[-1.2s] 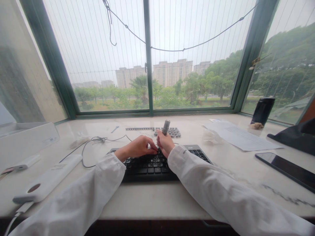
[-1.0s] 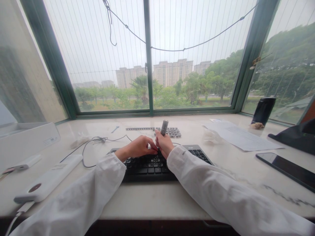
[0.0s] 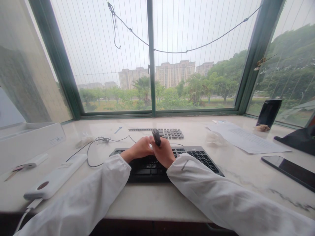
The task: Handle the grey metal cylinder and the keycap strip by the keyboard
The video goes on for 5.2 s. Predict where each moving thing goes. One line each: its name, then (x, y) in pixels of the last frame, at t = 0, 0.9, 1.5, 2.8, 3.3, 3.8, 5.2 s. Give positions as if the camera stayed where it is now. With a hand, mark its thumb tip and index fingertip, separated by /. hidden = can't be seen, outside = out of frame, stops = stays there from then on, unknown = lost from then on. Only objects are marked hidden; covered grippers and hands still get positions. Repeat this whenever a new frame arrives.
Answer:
grey metal cylindrical tool: (157, 136) (144, 155) (166, 130) (168, 138) (166, 141) hidden (172, 124)
small black keycap: hidden hidden hidden (147, 134) (154, 130) (156, 130) hidden
left hand: (159, 152)/(159, 149) (155, 151)/(155, 153) (159, 149)/(159, 147) (148, 136)/(146, 135) (154, 130)/(152, 130) (155, 130)/(154, 131) (158, 155)/(157, 153)
right hand: (152, 139)/(154, 147) (145, 150)/(144, 154) (160, 137)/(163, 142) (174, 143)/(174, 140) (174, 145)/(172, 142) unknown

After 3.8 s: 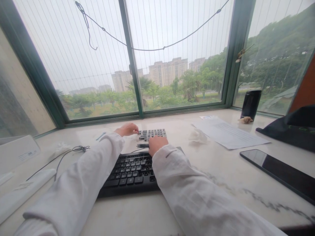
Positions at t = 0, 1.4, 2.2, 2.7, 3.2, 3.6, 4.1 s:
grey metal cylindrical tool: hidden (145, 126) (135, 134) (133, 133) (133, 133) (138, 132) (133, 133)
left hand: (138, 133)/(138, 133) (129, 163)/(131, 160) stops

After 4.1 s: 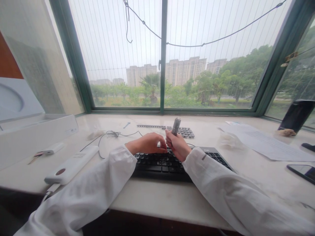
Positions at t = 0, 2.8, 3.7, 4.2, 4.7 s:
grey metal cylindrical tool: (176, 126) (171, 125) (169, 125) (181, 122) (179, 125)
right hand: (164, 129)/(170, 137) (162, 130)/(165, 137) (160, 134)/(167, 140) (170, 128)/(178, 134) (168, 130)/(175, 136)

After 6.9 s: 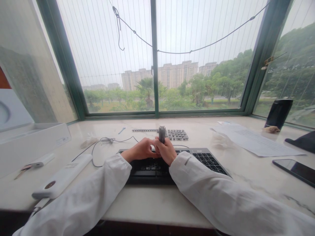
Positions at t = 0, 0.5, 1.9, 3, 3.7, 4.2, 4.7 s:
grey metal cylindrical tool: (162, 134) (155, 139) (164, 140) (160, 145) stops
small black keycap: hidden hidden (154, 141) (155, 131) (156, 131) (155, 131) hidden
left hand: (160, 155)/(157, 154) (159, 154)/(157, 152) (154, 142)/(153, 140) (155, 131)/(155, 131) stops
right hand: (154, 141)/(159, 148) (150, 144)/(155, 151) (169, 144)/(170, 143) (167, 149)/(165, 145) stops

